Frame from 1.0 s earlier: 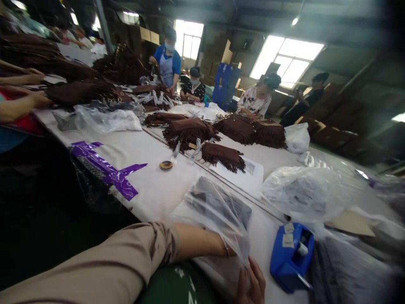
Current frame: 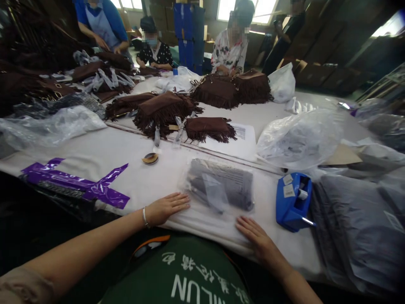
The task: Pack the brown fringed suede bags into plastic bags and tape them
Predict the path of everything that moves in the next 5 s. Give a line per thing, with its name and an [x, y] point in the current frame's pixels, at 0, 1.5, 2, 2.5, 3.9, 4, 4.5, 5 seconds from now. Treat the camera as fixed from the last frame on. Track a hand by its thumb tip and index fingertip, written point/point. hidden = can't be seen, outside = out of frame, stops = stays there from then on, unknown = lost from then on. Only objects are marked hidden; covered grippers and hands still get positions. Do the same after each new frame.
clear plastic bag with a suede bag inside: [218, 190] [212, 200] [215, 199] [214, 196] [212, 196] stops
left hand: [173, 213]/[192, 207] [174, 187]/[172, 192] [209, 195]/[205, 194] [208, 192]/[205, 191] [205, 191]/[204, 190] [205, 191]/[205, 189] [194, 192]/[193, 187] [188, 188]/[186, 189]
right hand: [257, 241]/[237, 226] [243, 217]/[241, 217] [250, 214]/[249, 224] unknown

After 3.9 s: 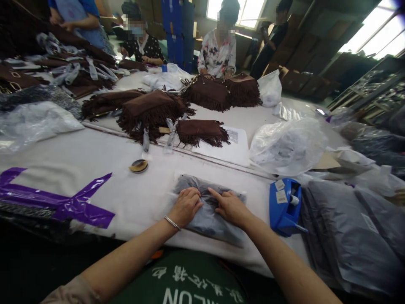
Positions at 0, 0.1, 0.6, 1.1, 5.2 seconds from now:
left hand: [201, 204]/[201, 203] [201, 203]/[201, 202] [190, 206]/[189, 201] [183, 200]/[180, 202] [136, 105]/[133, 107]
right hand: [216, 210]/[209, 189] [216, 209]/[209, 188] [213, 201]/[211, 205] [184, 203]/[188, 195] unknown

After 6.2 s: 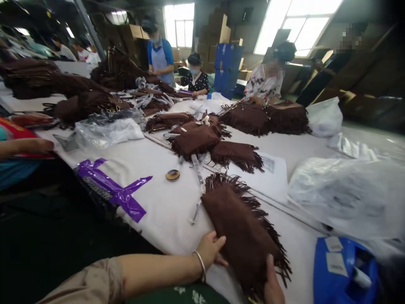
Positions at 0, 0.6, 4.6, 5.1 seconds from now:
brown fringed suede bag: [242, 232] [233, 233] [183, 89] [187, 87]
left hand: [229, 235]/[228, 233] [198, 237]/[200, 230] [182, 86]/[182, 91] [199, 126]/[196, 126]
right hand: [259, 260]/[254, 249] [256, 263]/[270, 242] unknown

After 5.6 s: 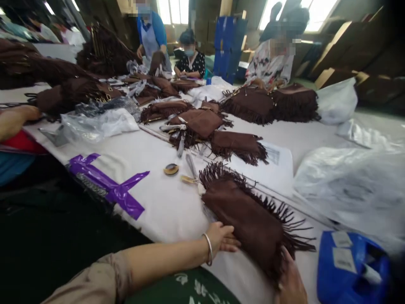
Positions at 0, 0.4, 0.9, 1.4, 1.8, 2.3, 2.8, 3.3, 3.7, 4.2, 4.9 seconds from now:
brown fringed suede bag: [247, 221] [246, 237] [245, 241] [247, 243] [246, 241] [246, 242] [250, 249] [249, 249] [251, 244] [252, 245] [251, 248]
left hand: [237, 221]/[232, 221] [243, 259]/[240, 268] [193, 224]/[194, 219] [192, 234]/[190, 217] [185, 235]/[190, 219] [187, 182]/[199, 178] [180, 253]/[176, 250] [210, 264]/[208, 269] [207, 202]/[203, 197] [183, 198]/[181, 192] [172, 233]/[172, 217]
right hand: [277, 274]/[281, 254] [269, 281]/[284, 263] [239, 266]/[236, 244] [203, 246]/[203, 231] [202, 244]/[200, 226] [204, 246]/[202, 231] [208, 248]/[205, 234] [206, 254]/[206, 232] [213, 248]/[207, 229] [204, 234]/[206, 218] [198, 236]/[205, 214]

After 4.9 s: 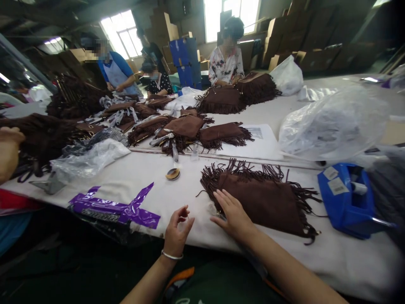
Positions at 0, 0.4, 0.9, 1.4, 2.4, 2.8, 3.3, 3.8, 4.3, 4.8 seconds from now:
brown fringed suede bag: [261, 203] [264, 201] [262, 201] [257, 201] [258, 217] [263, 219] [260, 212] [263, 213] [253, 209] [255, 211]
left hand: [191, 219]/[187, 207] [241, 206]/[236, 191] [207, 210]/[207, 212] [208, 193]/[222, 199] [200, 187]/[209, 184] [244, 219]/[247, 203] [277, 246]/[288, 227] [265, 241]/[290, 228] [280, 248]/[292, 243] [217, 188]/[219, 195]
right hand: [215, 214]/[214, 193] [245, 226]/[238, 208] [233, 215]/[227, 199] [238, 207]/[226, 196] [239, 236]/[223, 220] [243, 244]/[233, 229] [361, 273]/[334, 255] [341, 222]/[294, 205] [275, 213]/[275, 196] [340, 212]/[316, 207]

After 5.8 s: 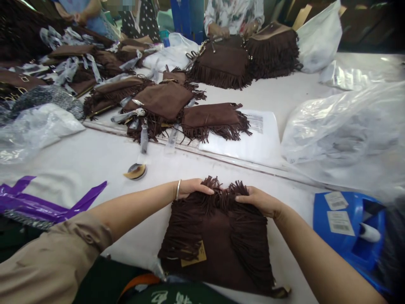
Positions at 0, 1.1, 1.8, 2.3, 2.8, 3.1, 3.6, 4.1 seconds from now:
brown fringed suede bag: [218, 238] [214, 264] [212, 249] [214, 228] [213, 219] [210, 214] [213, 242] [211, 259]
empty clear plastic bag: [253, 138] [253, 138] [253, 138] [250, 140] [252, 139] [251, 139] [248, 143] [244, 151]
left hand: [213, 196]/[222, 194] outside/[218, 301] [146, 177]/[146, 169] [223, 154]/[225, 156] [223, 148]/[219, 149] [233, 153]/[225, 155] [221, 162]/[210, 160] [203, 219]/[202, 205]
right hand: [238, 201]/[227, 194] [212, 253]/[204, 229] [214, 254]/[206, 231] [211, 245]/[208, 227] [223, 228]/[214, 212] [245, 163]/[238, 162] [218, 194]/[221, 201] [206, 212]/[200, 195]

